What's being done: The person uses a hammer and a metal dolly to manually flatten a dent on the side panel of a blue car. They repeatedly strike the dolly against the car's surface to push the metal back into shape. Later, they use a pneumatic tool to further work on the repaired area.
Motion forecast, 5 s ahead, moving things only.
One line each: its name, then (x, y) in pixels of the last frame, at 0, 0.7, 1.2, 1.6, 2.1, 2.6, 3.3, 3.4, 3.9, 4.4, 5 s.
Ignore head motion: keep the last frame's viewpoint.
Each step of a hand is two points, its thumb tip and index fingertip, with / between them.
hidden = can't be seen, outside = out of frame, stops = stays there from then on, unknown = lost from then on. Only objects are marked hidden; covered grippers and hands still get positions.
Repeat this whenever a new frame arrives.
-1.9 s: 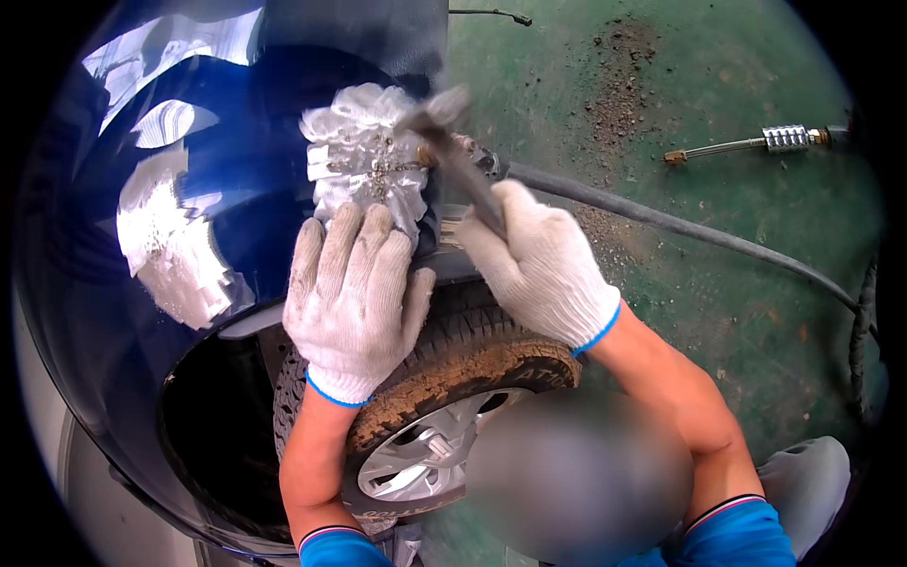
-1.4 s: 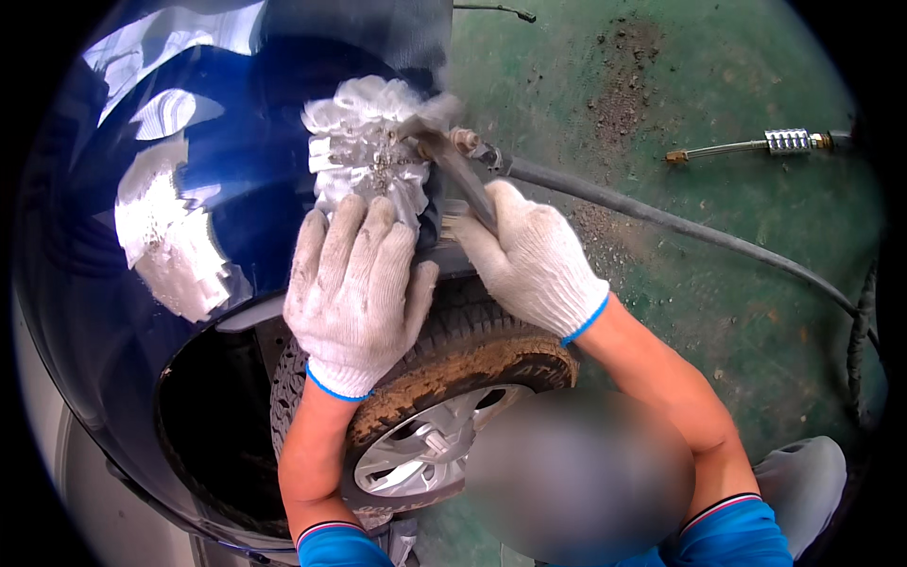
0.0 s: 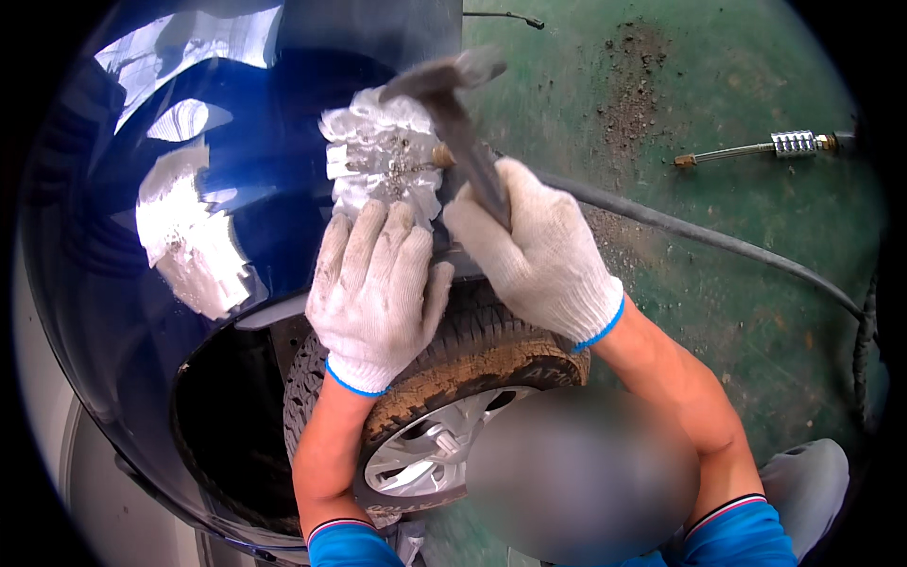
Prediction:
steel body hammer: (480, 173) (465, 183) (514, 109) (531, 126) (470, 177) (473, 172) (507, 144) (498, 142) (493, 155) (480, 168) (488, 164)
left hand: (433, 263)/(423, 231) (435, 262)/(424, 231) (383, 250)/(355, 191) (395, 186)/(374, 124) (352, 249)/(343, 186) (357, 251)/(346, 189) stops
right hand: (452, 222)/(469, 208) (458, 223)/(466, 224) (489, 147)/(488, 128) (519, 164)/(525, 141) (468, 227)/(490, 207) (477, 226)/(495, 207) (497, 204)/(493, 198) (486, 201)/(495, 196) (482, 204)/(501, 195) (471, 216)/(493, 208) (485, 210)/(508, 205)

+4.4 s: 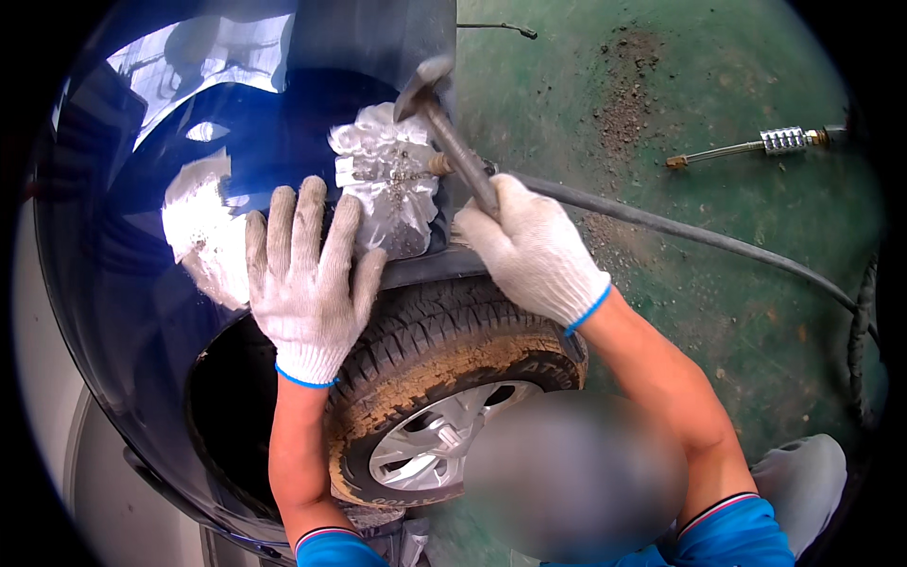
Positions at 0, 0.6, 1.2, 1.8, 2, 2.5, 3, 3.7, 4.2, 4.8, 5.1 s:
steel body hammer: (472, 173) (479, 169) (476, 174) (481, 178) (503, 143) (480, 171) (477, 180) (504, 122) (573, 78) (540, 120) (520, 144)
right hand: (464, 217)/(485, 209) (476, 210)/(499, 206) (480, 216)/(502, 214) (488, 231)/(498, 234) (481, 202)/(496, 211) (483, 223)/(494, 227) (473, 226)/(492, 229) (488, 174)/(512, 162) (556, 100)/(560, 102) (531, 157)/(560, 159) (515, 181)/(545, 179)

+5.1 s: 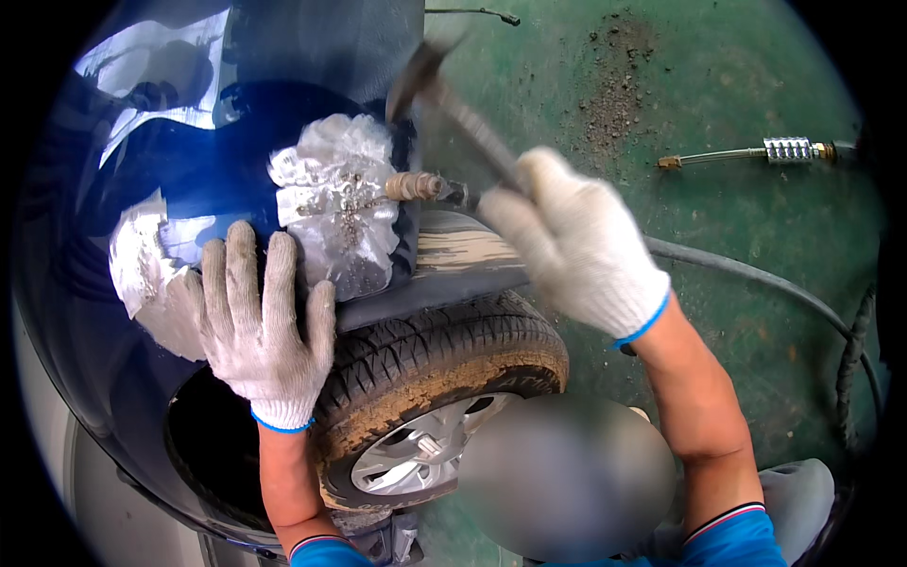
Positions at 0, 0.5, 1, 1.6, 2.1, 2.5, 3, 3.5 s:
steel body hammer: (496, 156) (497, 141) (498, 147) (486, 168) (572, 93) (489, 183) (511, 146) (487, 168)
left hand: (310, 282)/(280, 235) (317, 276)/(285, 224) (314, 281)/(285, 233) (323, 278)/(293, 234) (324, 279)/(293, 235) (325, 275)/(296, 228) stops
right hand: (489, 203)/(525, 197) (500, 198)/(530, 189) (486, 196)/(523, 185) (487, 207)/(518, 201) (539, 190)/(536, 134) (496, 237)/(526, 221) (493, 205)/(535, 189) (494, 221)/(517, 200)

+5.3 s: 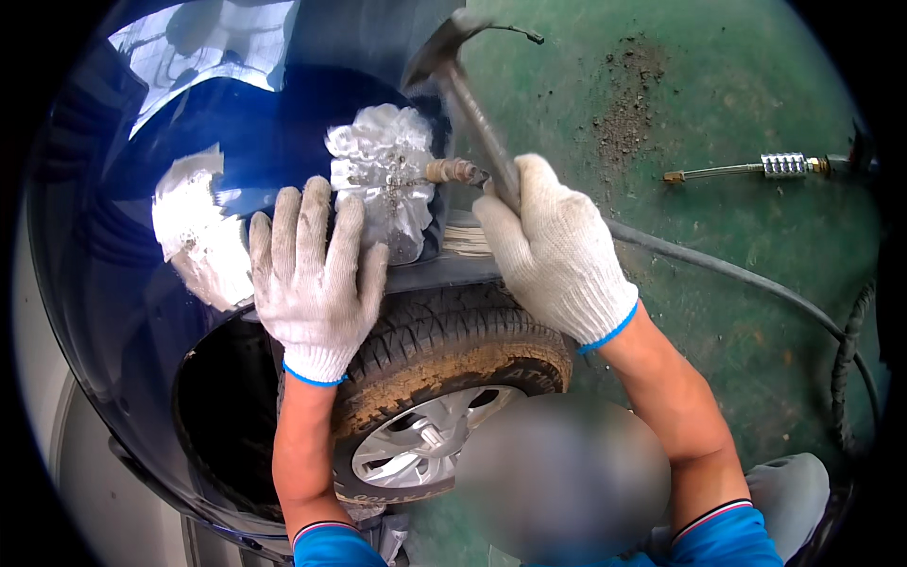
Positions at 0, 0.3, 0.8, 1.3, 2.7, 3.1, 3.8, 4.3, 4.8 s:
steel body hammer: (495, 156) (485, 156) (494, 161) (490, 174) (470, 183) (476, 170) (450, 171) (437, 181) (469, 157)
left hand: (368, 248)/(355, 198) (369, 247)/(355, 196) (372, 246)/(358, 198) (390, 232)/(370, 173) (388, 239)/(369, 176) (384, 237)/(366, 177) (337, 228)/(311, 174) (340, 228)/(313, 175) (387, 192)/(358, 136)
right hand: (484, 214)/(510, 203) (479, 217)/(501, 209) (494, 220)/(517, 213) (481, 230)/(502, 220) (468, 223)/(497, 213) (464, 217)/(492, 219) (432, 216)/(457, 202) (425, 220)/(453, 210) (451, 201)/(467, 183)

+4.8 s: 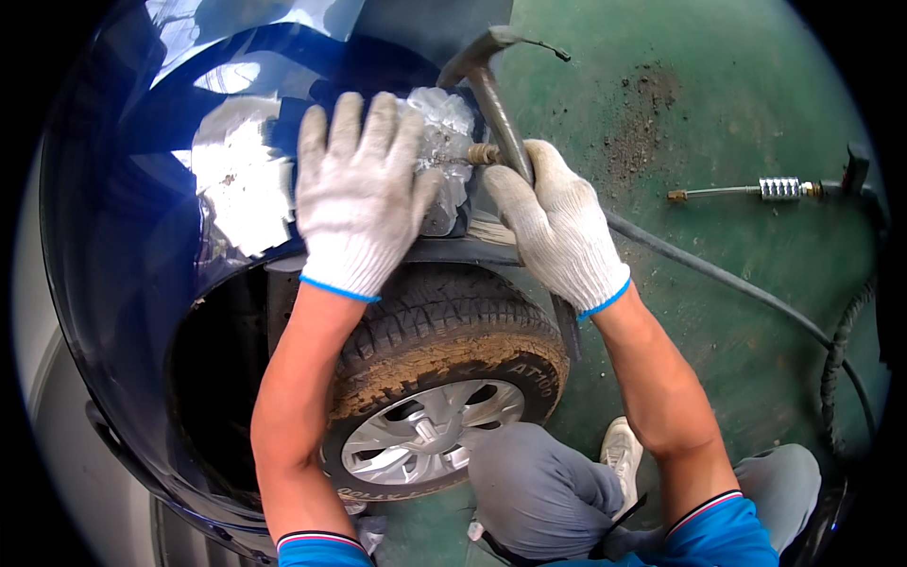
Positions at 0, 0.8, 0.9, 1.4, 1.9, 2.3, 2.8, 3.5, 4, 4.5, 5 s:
steel body hammer: (510, 145) (477, 154) (499, 137) (477, 144) (455, 158) (456, 150) (462, 162) (472, 165) (460, 167) (453, 166) (462, 154)
left hand: (427, 169)/(410, 112) (343, 193)/(325, 137) (340, 193)/(322, 136) (343, 192)/(325, 137) (341, 195)/(325, 141) (346, 193)/(328, 140) (397, 175)/(384, 122) (363, 188)/(351, 135) stops
right hand: (493, 179)/(504, 170) (469, 187)/(485, 177) (466, 181)/(479, 172) (463, 182)/(487, 177) (451, 190)/(476, 175) (452, 184)/(477, 173) (457, 191)/(487, 186) (462, 192)/(489, 184) (452, 196)/(480, 189) (445, 198)/(476, 195) (447, 196)/(477, 186)

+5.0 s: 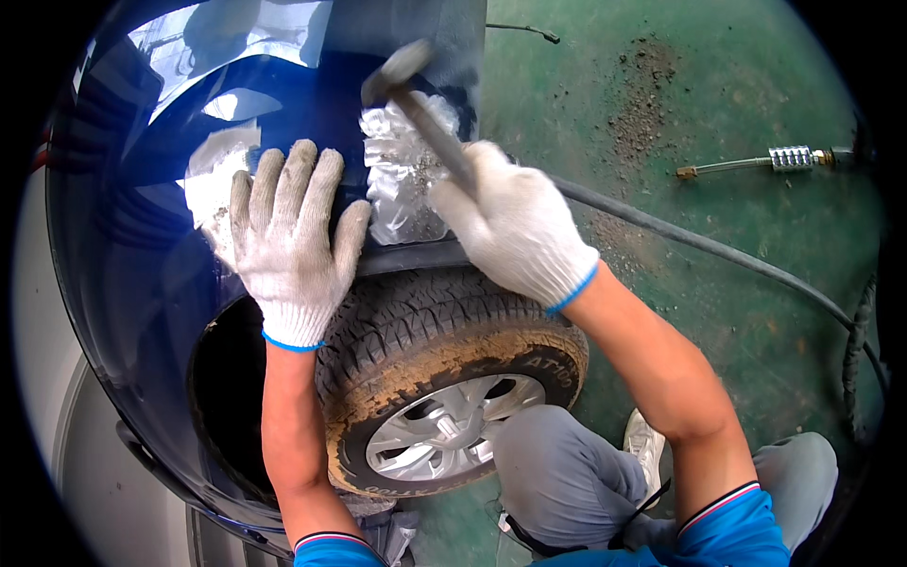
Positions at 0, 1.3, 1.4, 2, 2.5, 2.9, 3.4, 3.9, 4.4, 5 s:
steel body hammer: (449, 153) (476, 157) (487, 155) (475, 168) (475, 168) (481, 152) (460, 129) (532, 62) (583, 152) (524, 128)
right hand: (437, 198)/(469, 184) (466, 180)/(486, 171) (467, 185)/(486, 168) (460, 197)/(490, 185) (467, 195)/(495, 191) (459, 189)/(484, 183) (445, 169)/(473, 174) (495, 91)/(507, 85) (547, 187)/(549, 189) (528, 143)/(509, 182)

